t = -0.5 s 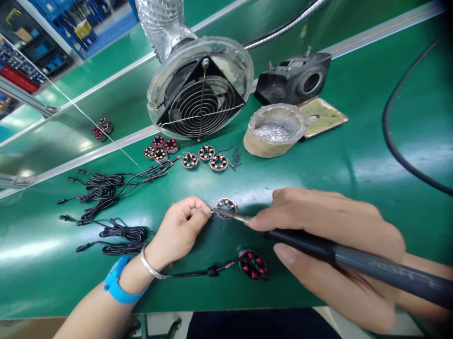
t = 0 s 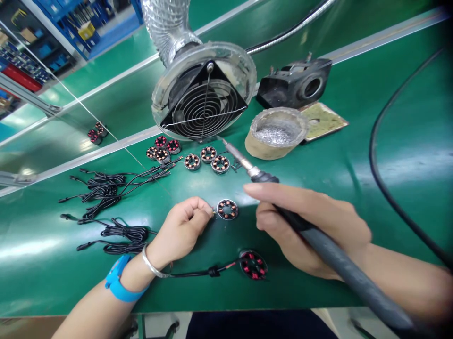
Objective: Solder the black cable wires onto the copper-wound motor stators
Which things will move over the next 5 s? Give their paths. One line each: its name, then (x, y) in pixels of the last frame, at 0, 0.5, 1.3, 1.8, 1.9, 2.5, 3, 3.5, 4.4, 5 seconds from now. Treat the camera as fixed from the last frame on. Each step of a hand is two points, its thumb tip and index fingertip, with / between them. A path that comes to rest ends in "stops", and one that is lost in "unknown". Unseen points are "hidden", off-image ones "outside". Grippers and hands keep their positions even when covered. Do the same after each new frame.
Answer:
soldering iron: (311, 235) (283, 231) (253, 227) (252, 224) (255, 218) (328, 194) (323, 198) (261, 229) (240, 220) (312, 225)
black cable: (212, 212) (209, 215) (204, 220) (206, 221) (202, 220) (208, 216) (208, 215) (197, 217) (196, 216) (195, 213)
left hand: (211, 208)/(207, 220) (216, 219)/(210, 229) (214, 223)/(215, 227) (215, 224)/(209, 232) (215, 222)/(208, 231) (205, 215)/(212, 227) (204, 214)/(207, 230) (208, 219)/(206, 225) (206, 218)/(203, 223) (203, 217)/(199, 222)

